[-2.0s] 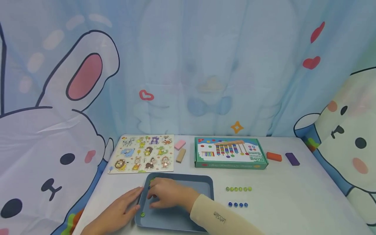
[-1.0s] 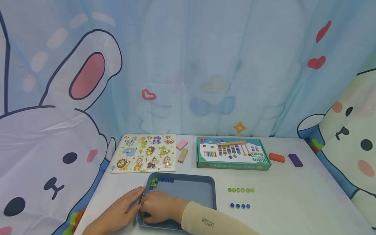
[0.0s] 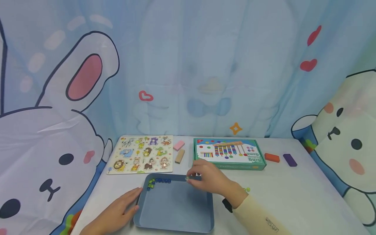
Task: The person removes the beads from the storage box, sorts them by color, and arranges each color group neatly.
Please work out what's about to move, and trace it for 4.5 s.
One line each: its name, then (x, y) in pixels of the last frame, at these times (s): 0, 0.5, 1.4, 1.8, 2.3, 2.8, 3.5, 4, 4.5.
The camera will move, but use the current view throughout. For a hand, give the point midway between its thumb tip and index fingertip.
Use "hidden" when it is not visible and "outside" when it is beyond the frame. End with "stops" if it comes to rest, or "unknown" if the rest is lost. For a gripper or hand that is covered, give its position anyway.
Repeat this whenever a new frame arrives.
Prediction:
green glass bead: (187, 178) (225, 174) (253, 189) stops
right hand: (192, 181) (230, 176) (259, 191) (258, 192) (250, 180) (209, 175) (172, 183) (164, 187) (158, 188)

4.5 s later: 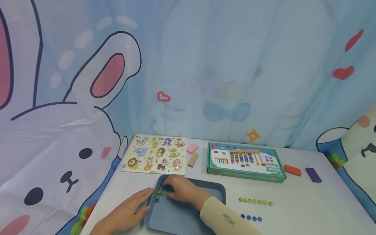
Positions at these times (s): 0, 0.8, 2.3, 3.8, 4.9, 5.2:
blue glass bead: hidden hidden (196, 174) (265, 217) stops
right hand: (170, 190) (167, 195) (200, 176) (269, 220) (250, 192) (220, 183)

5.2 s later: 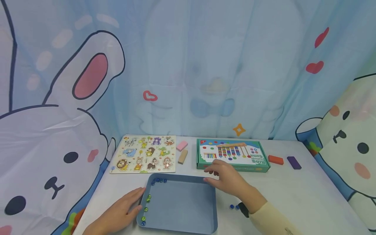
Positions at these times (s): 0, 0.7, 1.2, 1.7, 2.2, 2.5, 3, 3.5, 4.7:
blue glass bead: hidden hidden hidden hidden hidden hidden (165, 178) (206, 171) (258, 207)
right hand: (209, 177) (167, 182) (159, 186) (158, 186) (158, 189) (157, 189) (170, 179) (212, 172) (264, 209)

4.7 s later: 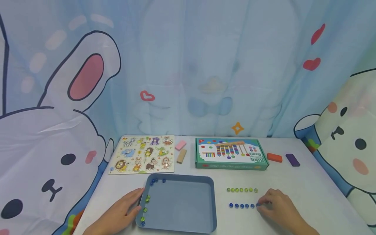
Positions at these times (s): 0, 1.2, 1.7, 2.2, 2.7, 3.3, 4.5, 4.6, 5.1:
blue glass bead: hidden hidden hidden hidden hidden hidden (147, 200) (149, 196) (163, 183)
right hand: (263, 207) (204, 180) (173, 181) (161, 189) (158, 187) (155, 191) (154, 199) (155, 197) (169, 185)

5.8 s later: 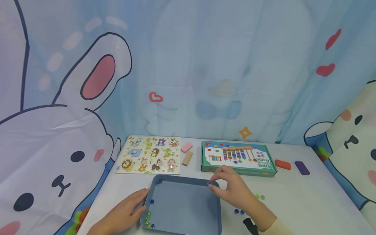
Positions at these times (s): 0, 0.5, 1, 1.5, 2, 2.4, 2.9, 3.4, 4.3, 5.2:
blue glass bead: (210, 183) (251, 192) (269, 209) (270, 211) stops
right hand: (215, 185) (256, 195) (274, 212) (276, 214) (275, 215) (272, 197) (210, 183) (185, 182) (163, 188) (159, 201)

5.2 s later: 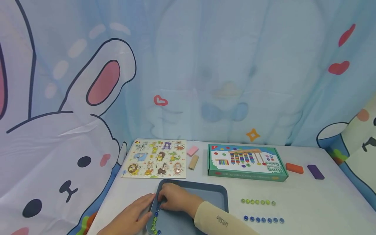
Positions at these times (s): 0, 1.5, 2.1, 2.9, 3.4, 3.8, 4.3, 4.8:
blue glass bead: hidden (229, 181) (278, 201) (287, 220) stops
right hand: (165, 206) (234, 184) (283, 204) (292, 223) (294, 221) (286, 199) (231, 184) (194, 188)

